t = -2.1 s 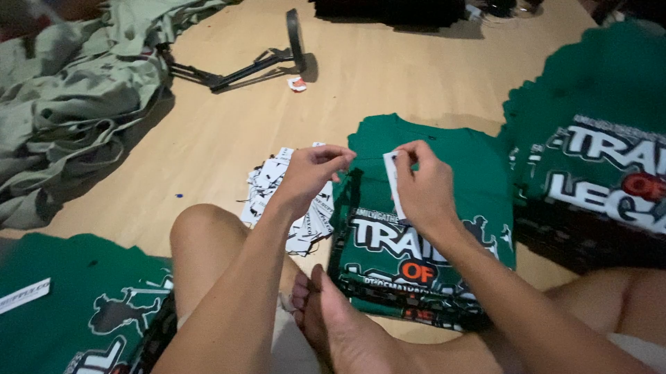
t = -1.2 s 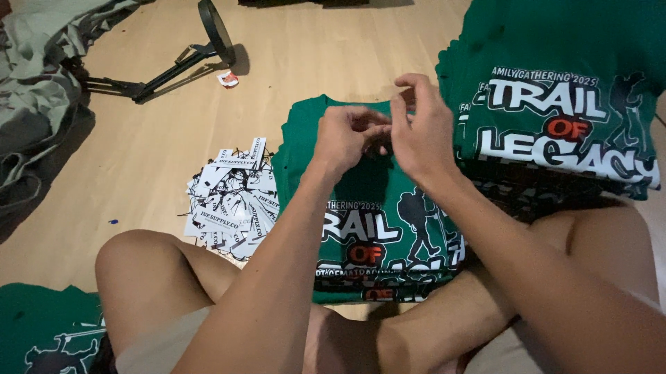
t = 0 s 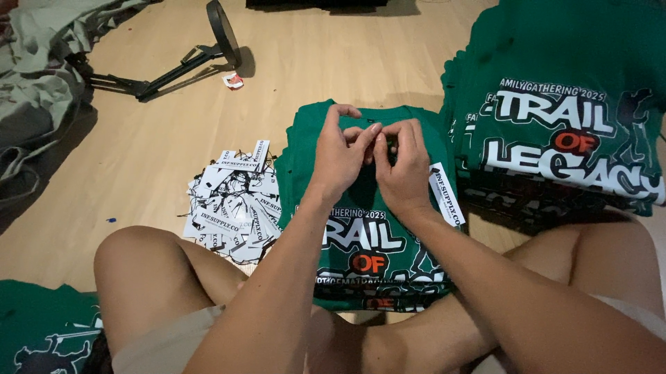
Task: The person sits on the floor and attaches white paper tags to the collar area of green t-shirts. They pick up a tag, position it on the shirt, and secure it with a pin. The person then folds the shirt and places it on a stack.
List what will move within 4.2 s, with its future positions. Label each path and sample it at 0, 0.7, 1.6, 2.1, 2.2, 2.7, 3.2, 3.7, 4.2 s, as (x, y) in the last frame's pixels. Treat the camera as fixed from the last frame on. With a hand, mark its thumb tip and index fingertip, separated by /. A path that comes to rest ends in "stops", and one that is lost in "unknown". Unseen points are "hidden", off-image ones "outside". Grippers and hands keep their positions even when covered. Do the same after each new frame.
white paper hang tag with string and pin: (445, 194) (446, 194) (445, 196) (446, 195) (446, 196) (446, 195) (446, 187) (439, 167) (440, 169)
left hand: (375, 127)/(363, 114) (372, 126)/(358, 117) (368, 122)/(357, 116) (368, 126)/(356, 115) (369, 126)/(356, 114) (369, 126)/(350, 110) (366, 119)/(375, 118) (364, 116)/(372, 119) (362, 119)/(366, 118)
right hand: (382, 133)/(383, 136) (380, 136)/(375, 118) (375, 136)/(377, 137) (373, 135)/(374, 137) (372, 136)/(374, 137) (373, 136)/(375, 136) (391, 120)/(391, 121) (389, 111)/(390, 111) (385, 115)/(384, 113)

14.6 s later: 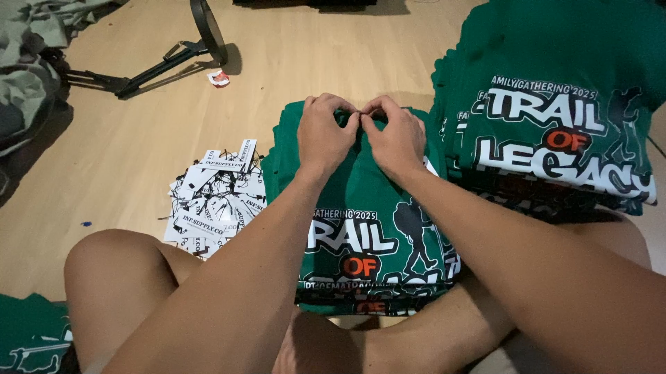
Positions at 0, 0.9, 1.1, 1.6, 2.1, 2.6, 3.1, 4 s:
white paper hang tag with string and pin: (430, 166) (429, 167) (430, 167) (418, 160) (406, 151) (383, 136) (381, 129) (378, 137)
left hand: (355, 113)/(355, 112) (353, 110)/(353, 110) (345, 105)/(347, 104) (331, 99)/(337, 97) (325, 101)/(329, 98) (328, 100)/(332, 96) (340, 92)/(343, 89) (346, 123)/(349, 122)
right hand: (364, 116)/(363, 112) (365, 116)/(363, 114) (366, 116)/(365, 112) (362, 121)/(359, 111) (377, 146)/(397, 124) (372, 118)/(388, 114) (364, 128)/(359, 120) (362, 111)/(353, 105)

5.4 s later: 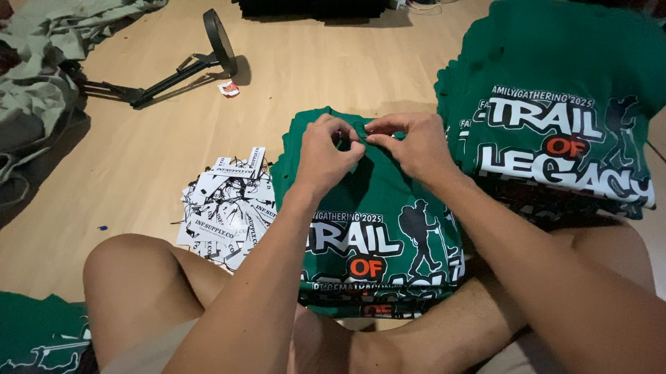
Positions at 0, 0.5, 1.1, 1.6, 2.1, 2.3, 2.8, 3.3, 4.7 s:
white paper hang tag with string and pin: hidden (387, 134) (386, 134) (388, 135) (387, 135) (387, 135) (383, 133) (388, 134) (364, 150)
left hand: (357, 142)/(357, 139) (360, 139)/(357, 134) (357, 139)/(357, 135) (357, 138)/(358, 135) (357, 139)/(360, 136) (356, 137)/(359, 135) (356, 142)/(358, 133) (367, 147)/(367, 123) (351, 135)/(350, 121)
right hand: (371, 133)/(366, 127) (373, 142)/(371, 144) (369, 145)/(373, 143) (367, 151)/(368, 140) (366, 151)/(370, 147) (368, 153)/(371, 150) (384, 126)/(379, 114) (384, 144)/(391, 128) (369, 144)/(372, 134)

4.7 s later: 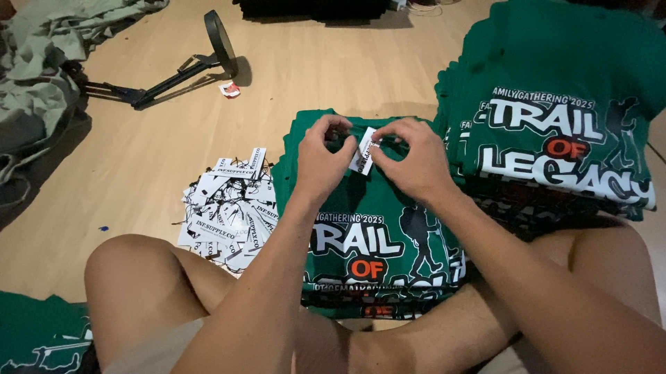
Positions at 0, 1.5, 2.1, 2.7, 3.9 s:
left hand: (351, 137)/(351, 124) (308, 127)/(287, 122) (300, 124)/(298, 116) (293, 128)/(296, 112) (305, 135)/(297, 93)
right hand: (370, 146)/(372, 136) (425, 133)/(422, 115) (418, 128)/(415, 109) (419, 129)/(416, 113) (417, 125)/(411, 118)

